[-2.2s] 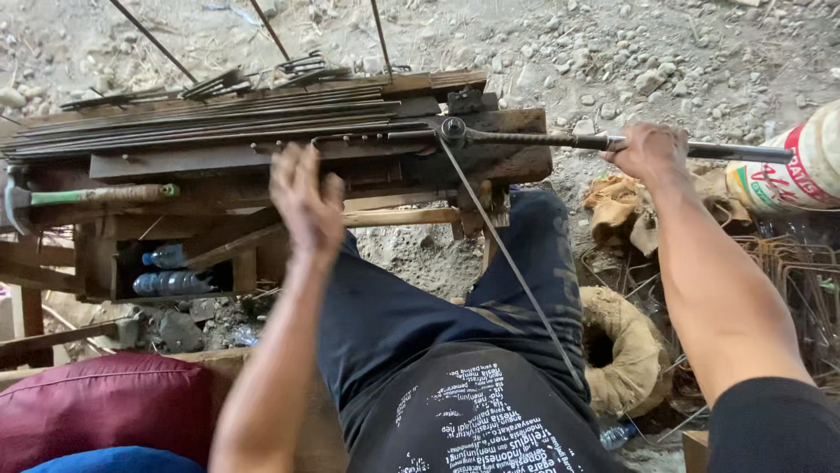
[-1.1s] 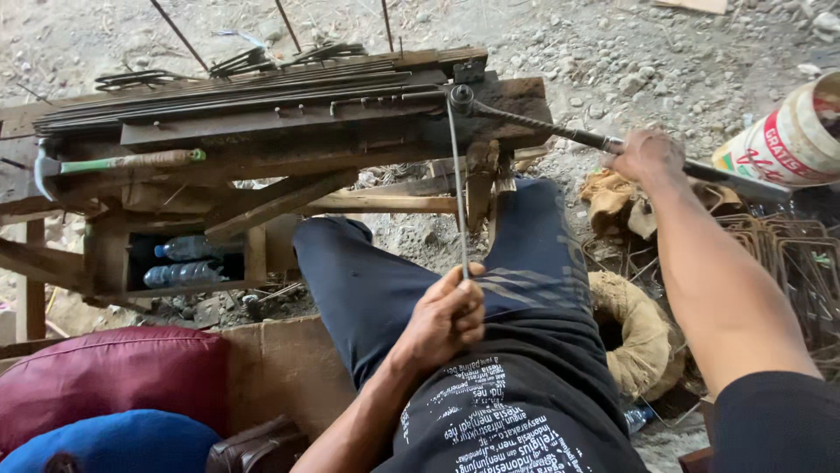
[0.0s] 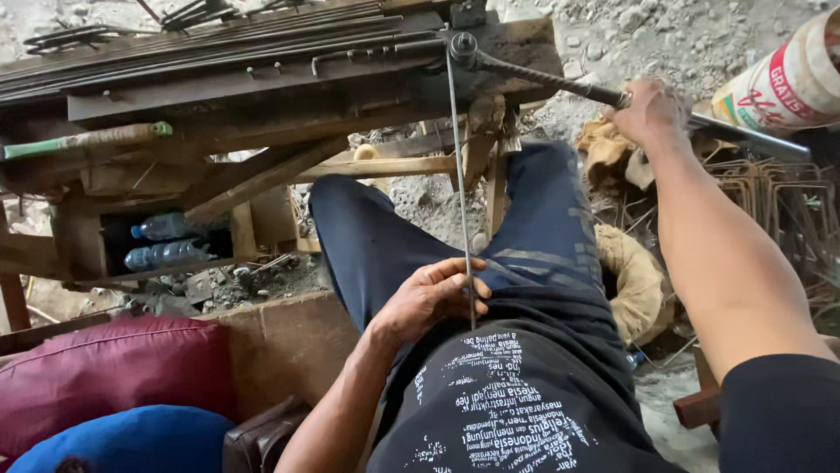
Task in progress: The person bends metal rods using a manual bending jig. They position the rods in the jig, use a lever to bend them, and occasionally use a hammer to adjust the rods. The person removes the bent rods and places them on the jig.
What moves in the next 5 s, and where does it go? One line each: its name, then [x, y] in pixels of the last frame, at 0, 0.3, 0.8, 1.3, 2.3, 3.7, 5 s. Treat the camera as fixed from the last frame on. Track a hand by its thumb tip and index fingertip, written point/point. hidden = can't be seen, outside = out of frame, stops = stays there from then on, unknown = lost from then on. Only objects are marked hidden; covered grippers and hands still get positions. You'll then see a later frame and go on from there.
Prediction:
thin steel rod: [454, 118] [454, 114] [461, 100] [491, 31] [452, 184] [437, 150] [446, 137]
long metal bending lever: [625, 100] [624, 107] [625, 95] [624, 37] outside stops
green-handled claw hammer: [68, 142] [68, 142] [68, 142] [68, 142] [68, 142] [536, 39] [598, 33]
left hand: [465, 277]/[483, 268] [474, 282]/[488, 269] [498, 276]/[510, 261] [523, 26]/[525, 51] [429, 223]/[440, 233] [400, 197]/[411, 193] [409, 191]/[424, 194]
right hand: [600, 113]/[628, 89] [599, 113]/[622, 89] [600, 99]/[625, 80] [498, 9]/[459, 2] [277, 121]/[286, 131] [540, 110]/[540, 108] [592, 85]/[594, 124]

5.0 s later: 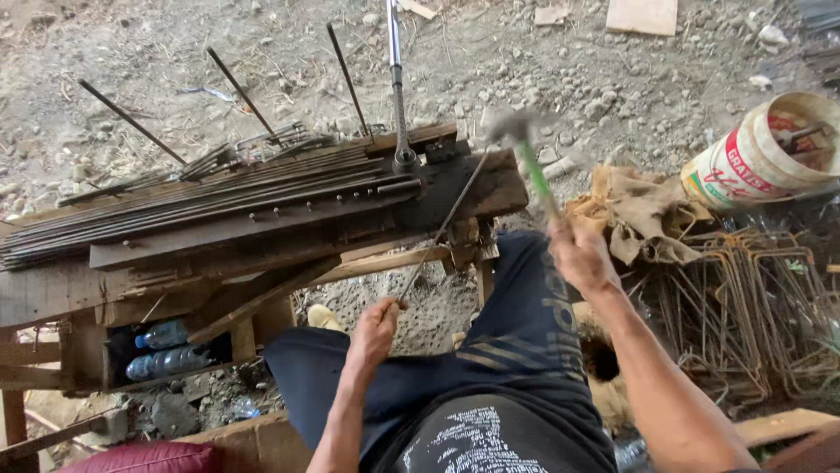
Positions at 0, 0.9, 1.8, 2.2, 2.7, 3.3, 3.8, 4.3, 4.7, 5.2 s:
thin steel rod: [425, 258] [428, 271] [423, 261] [433, 278] [425, 272] [425, 275] [424, 280] [401, 272] [396, 276] [411, 287]
green-handled claw hammer: [541, 187] [534, 194] [543, 200] [566, 205] [573, 165] [533, 197] [528, 204] [522, 211] [525, 207] [457, 183]
left hand: [394, 309]/[407, 310] [404, 321]/[404, 298] [399, 302]/[405, 294] [416, 337]/[414, 307] [391, 340]/[399, 302] [383, 351]/[404, 301] [406, 333]/[410, 306] [373, 311]/[387, 300] [371, 311]/[382, 300] [401, 334]/[397, 312]
right hand: [545, 222]/[550, 254] [546, 223]/[558, 250] [556, 230]/[551, 251] [574, 238]/[569, 257] [572, 205]/[572, 218] [554, 226]/[556, 241] [544, 233]/[547, 256] [533, 241]/[546, 261] [532, 239]/[543, 263] [487, 250]/[471, 215]

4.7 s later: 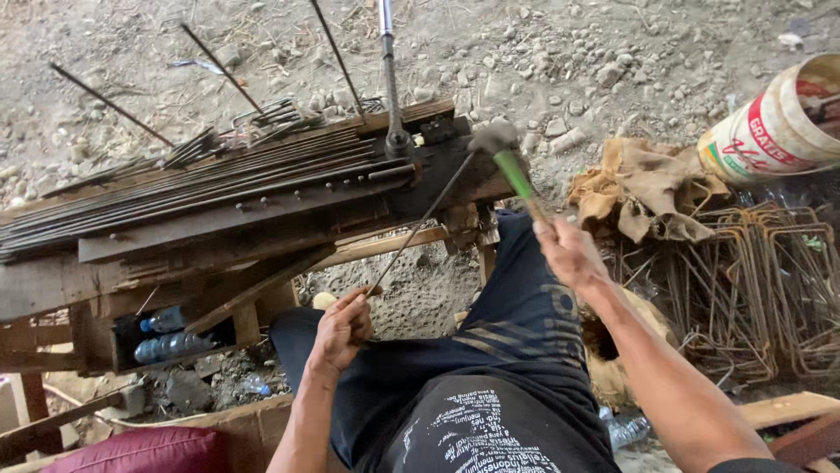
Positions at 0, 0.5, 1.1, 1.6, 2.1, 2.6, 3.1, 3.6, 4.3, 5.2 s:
thin steel rod: [391, 263] [406, 274] [409, 255] [411, 266] [416, 211] [433, 197] [450, 207] [414, 162] stops
green-handled claw hammer: [525, 192] [451, 168] [58, 294] [79, 273] stops
left hand: [365, 298]/[377, 287] [397, 322]/[393, 299] [389, 334]/[399, 320] [376, 323]/[387, 301] [327, 265]/[357, 238] [375, 294]/[376, 266] [372, 307]/[371, 272] [363, 254]/[357, 223] [363, 246]/[355, 215] [362, 243]/[358, 216]
right hand: [532, 226]/[543, 251] [483, 240]/[466, 202] [121, 299]/[101, 280] [213, 261]/[193, 254] [499, 202]/[492, 192] [510, 199]/[516, 207] [534, 209]/[540, 220] [472, 151]/[478, 160] [456, 145]/[465, 150] [460, 151]/[472, 159]

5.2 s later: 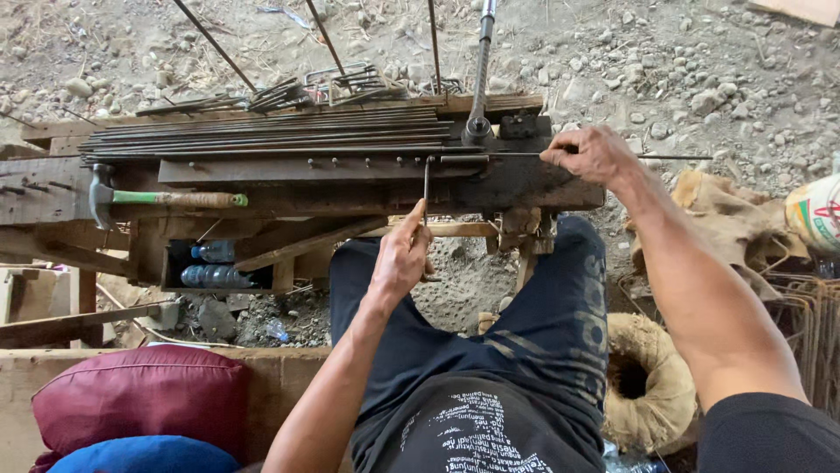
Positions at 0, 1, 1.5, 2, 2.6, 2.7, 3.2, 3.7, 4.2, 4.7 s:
thin steel rod: [492, 154] [489, 136] [493, 153] [493, 154] [487, 156] [485, 156] [483, 165] [482, 164] [481, 151] [485, 158]
long metal bending lever: [486, 37] [486, 37] [486, 37] [486, 37] [484, 36] [486, 36] [616, 76] [626, 87] [662, 132] [671, 208]
left hand: [427, 229]/[427, 202] [417, 228]/[421, 198] [426, 222]/[425, 194] [428, 213]/[425, 182] [430, 216]/[421, 185] [430, 217]/[423, 184] [430, 218]/[424, 187] [433, 228]/[423, 203] [423, 225]/[425, 205] [426, 259]/[433, 243]
right hand: [543, 155]/[553, 166] [572, 147]/[576, 158] [547, 155]/[551, 162] [541, 159]/[555, 168] [497, 89]/[473, 51] [510, 89]/[468, 68] [619, 82]/[618, 84] [634, 98]/[628, 77] [648, 142]/[673, 136] [645, 223]/[672, 233]

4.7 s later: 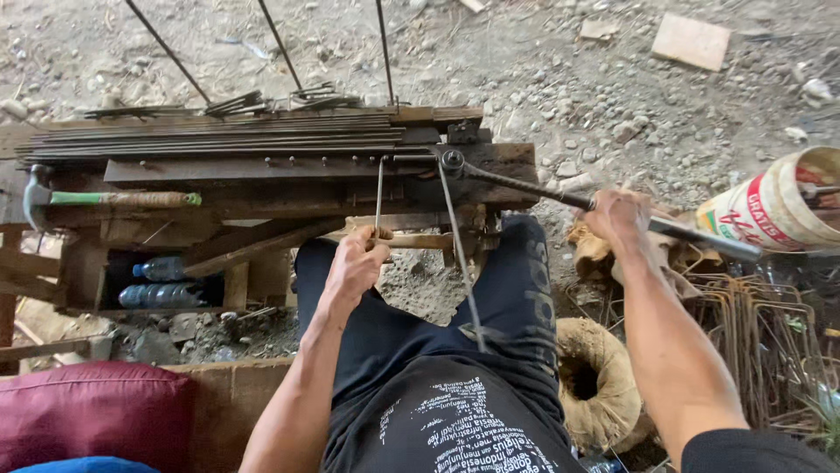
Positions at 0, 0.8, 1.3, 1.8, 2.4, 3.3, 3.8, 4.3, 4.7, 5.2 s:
thin steel rod: [436, 159] [435, 161] [439, 161] [438, 163] [439, 159] [422, 136] [391, 172] [397, 187] [375, 160] [379, 157]
long metal bending lever: [597, 206] [591, 236] [595, 230] [593, 244] [598, 224] [542, 84] [414, 42] stops
left hand: [384, 249]/[390, 234] [390, 248]/[389, 238] [389, 261]/[395, 266] [386, 263]/[388, 270] [385, 248]/[383, 223] [388, 158]/[389, 164] [322, 213]/[351, 201] [335, 216]/[349, 206] [317, 196]/[315, 175] [330, 193]/[326, 170]
right hand: [576, 218]/[599, 227] [574, 245]/[592, 253] [572, 235]/[595, 243] [560, 248]/[584, 237] [575, 230]/[597, 233] [452, 164]/[452, 172] [569, 172]/[543, 174] [585, 181]/[562, 184] [502, 151]/[483, 156] [510, 151]/[501, 179]

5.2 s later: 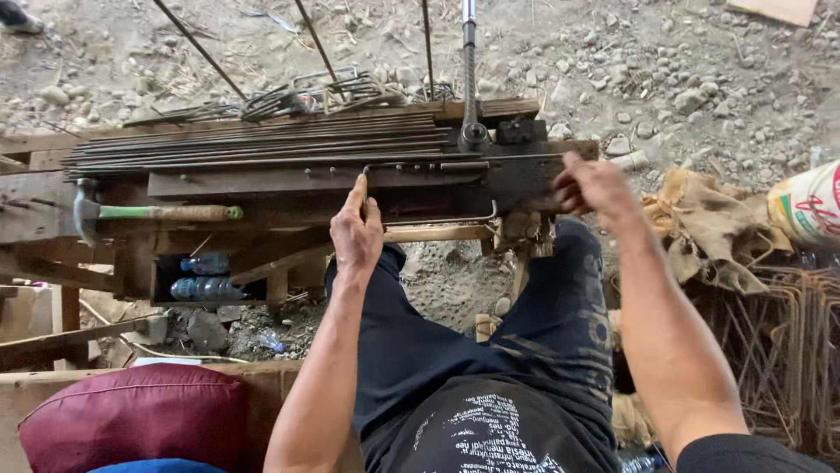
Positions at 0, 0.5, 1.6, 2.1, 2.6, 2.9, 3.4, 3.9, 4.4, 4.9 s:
long metal bending lever: [469, 42] [473, 33] [628, 79] [645, 93] [689, 203] [688, 247] [685, 273] [688, 226] [684, 221] [679, 211]
left hand: [371, 203]/[366, 177] [372, 203]/[363, 178] [385, 197]/[371, 173] [497, 225]/[491, 226] [489, 227]/[487, 229] [487, 225]/[487, 227] [486, 225]/[484, 226] [494, 235]/[486, 221] [430, 234]/[437, 191] [365, 208]/[394, 187]
right hand: [571, 151]/[557, 182] [498, 79]/[465, 68] [634, 86]/[623, 74] [649, 115]/[649, 106] [657, 205]/[689, 218] [643, 241]/[677, 234] [643, 264]/[660, 271] [650, 232]/[670, 223] [661, 234]/[673, 225] [654, 219]/[677, 227]

